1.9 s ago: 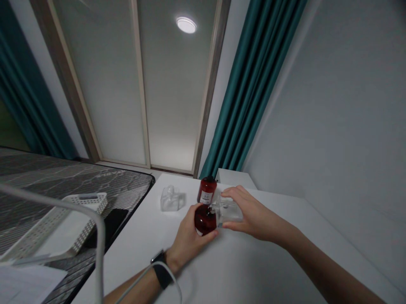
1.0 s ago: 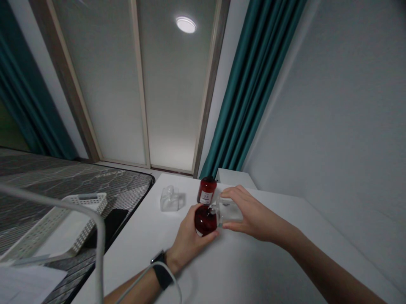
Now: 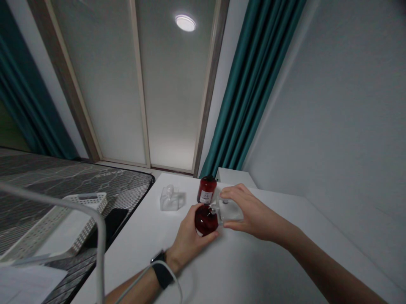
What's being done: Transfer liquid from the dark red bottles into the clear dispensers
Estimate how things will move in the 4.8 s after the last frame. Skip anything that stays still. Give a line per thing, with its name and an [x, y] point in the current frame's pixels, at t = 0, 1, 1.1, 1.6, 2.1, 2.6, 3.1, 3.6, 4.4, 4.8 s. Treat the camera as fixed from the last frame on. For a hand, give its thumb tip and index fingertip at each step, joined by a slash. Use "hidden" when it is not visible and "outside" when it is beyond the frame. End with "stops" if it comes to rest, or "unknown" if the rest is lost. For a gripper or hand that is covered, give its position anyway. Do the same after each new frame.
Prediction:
right hand: [224, 225]/[216, 201] [224, 226]/[214, 200] [224, 226]/[215, 200] [225, 226]/[215, 201] [226, 225]/[216, 201] [226, 221]/[216, 201] [229, 219]/[214, 200] [230, 216]/[215, 201] [233, 213]/[212, 196] [233, 212]/[211, 197]

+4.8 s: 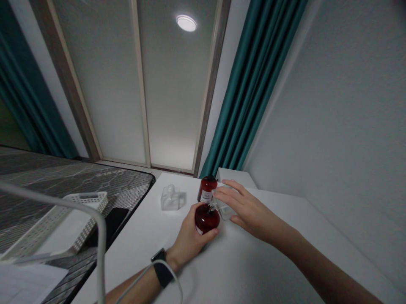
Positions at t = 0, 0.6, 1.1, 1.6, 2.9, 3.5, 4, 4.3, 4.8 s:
open dark red bottle: [207, 220] [207, 219] [208, 221] [208, 221] [208, 222] [208, 221] [208, 225] [208, 224] [217, 223]
left hand: [214, 228]/[206, 205] [214, 228]/[206, 205] [214, 231]/[207, 206] [214, 234]/[207, 206] [215, 233]/[208, 206] [217, 235]/[208, 205] [216, 233]/[209, 204] [209, 224]/[209, 199] [210, 229]/[215, 195]
right hand: [233, 212]/[211, 197] [234, 213]/[212, 199] [230, 214]/[213, 201] [228, 210]/[215, 205] [226, 211]/[215, 208] [227, 211]/[234, 192] [228, 213]/[235, 199] [228, 212]/[236, 199] [230, 214]/[239, 200]

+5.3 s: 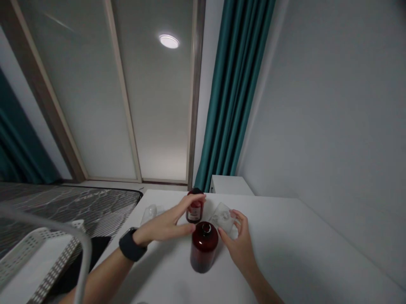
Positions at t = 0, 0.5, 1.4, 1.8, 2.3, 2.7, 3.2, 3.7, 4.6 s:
clear square dispenser bottle: [223, 218] [209, 201] [207, 202] [208, 205] stops
left hand: [198, 229]/[206, 199] [202, 203]/[204, 186] [199, 217]/[206, 186] [198, 220]/[207, 192] [199, 219]/[208, 193] [198, 218]/[208, 192] stops
right hand: [221, 227]/[232, 212] [211, 214]/[215, 190] [212, 214]/[211, 185] [214, 218]/[210, 190] [216, 218]/[210, 191] stops

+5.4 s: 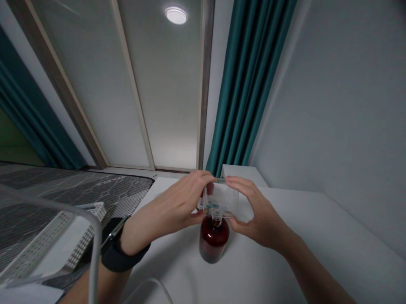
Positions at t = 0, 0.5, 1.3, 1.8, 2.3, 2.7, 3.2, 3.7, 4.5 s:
right hand: [231, 212]/[225, 184] [232, 211]/[226, 185] [232, 210]/[227, 186] [233, 210]/[228, 187] [234, 209]/[229, 187] [233, 208]/[229, 187] [233, 209]/[230, 189] stops

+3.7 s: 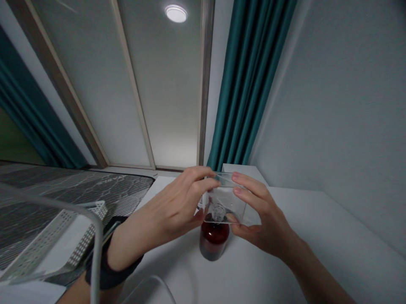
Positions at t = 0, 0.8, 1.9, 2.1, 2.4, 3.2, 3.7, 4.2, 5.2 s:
clear square dispenser bottle: [224, 199] [224, 199] [224, 199] [224, 198] [223, 196] [201, 195] [184, 203] [187, 205] [185, 202]
open dark red bottle: [214, 237] [214, 237] [214, 237] [214, 237] [214, 237] [214, 237] [212, 240] [218, 229] [218, 228]
left hand: [201, 204]/[221, 187] [201, 204]/[221, 189] [207, 207]/[223, 186] [208, 206]/[223, 185] [208, 205]/[222, 181] [194, 209]/[193, 178] [179, 212]/[174, 193] [183, 213]/[179, 197] [182, 209]/[177, 195]
right hand: [235, 209]/[231, 191] [236, 210]/[231, 192] [235, 209]/[230, 187] [236, 210]/[229, 185] [234, 209]/[227, 180] [232, 230]/[229, 218] [215, 243]/[219, 221] [221, 231]/[224, 211] [230, 225]/[227, 210]

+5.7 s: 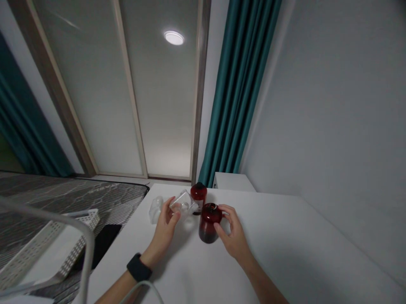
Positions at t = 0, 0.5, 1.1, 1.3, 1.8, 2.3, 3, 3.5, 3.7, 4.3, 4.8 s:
clear square dispenser bottle: [183, 205] [191, 198] [201, 189] [209, 185] [213, 192] [216, 193] [218, 193] [219, 193] [219, 193] [218, 195] [217, 196]
right hand: [218, 222]/[218, 208] [216, 223]/[217, 205] [225, 204]/[224, 192] [222, 198]/[222, 176] [222, 202]/[215, 178] [225, 203]/[219, 180] [227, 203]/[220, 182] [228, 201]/[221, 183] [229, 202]/[222, 184] [228, 205]/[220, 186] [228, 203]/[220, 190]

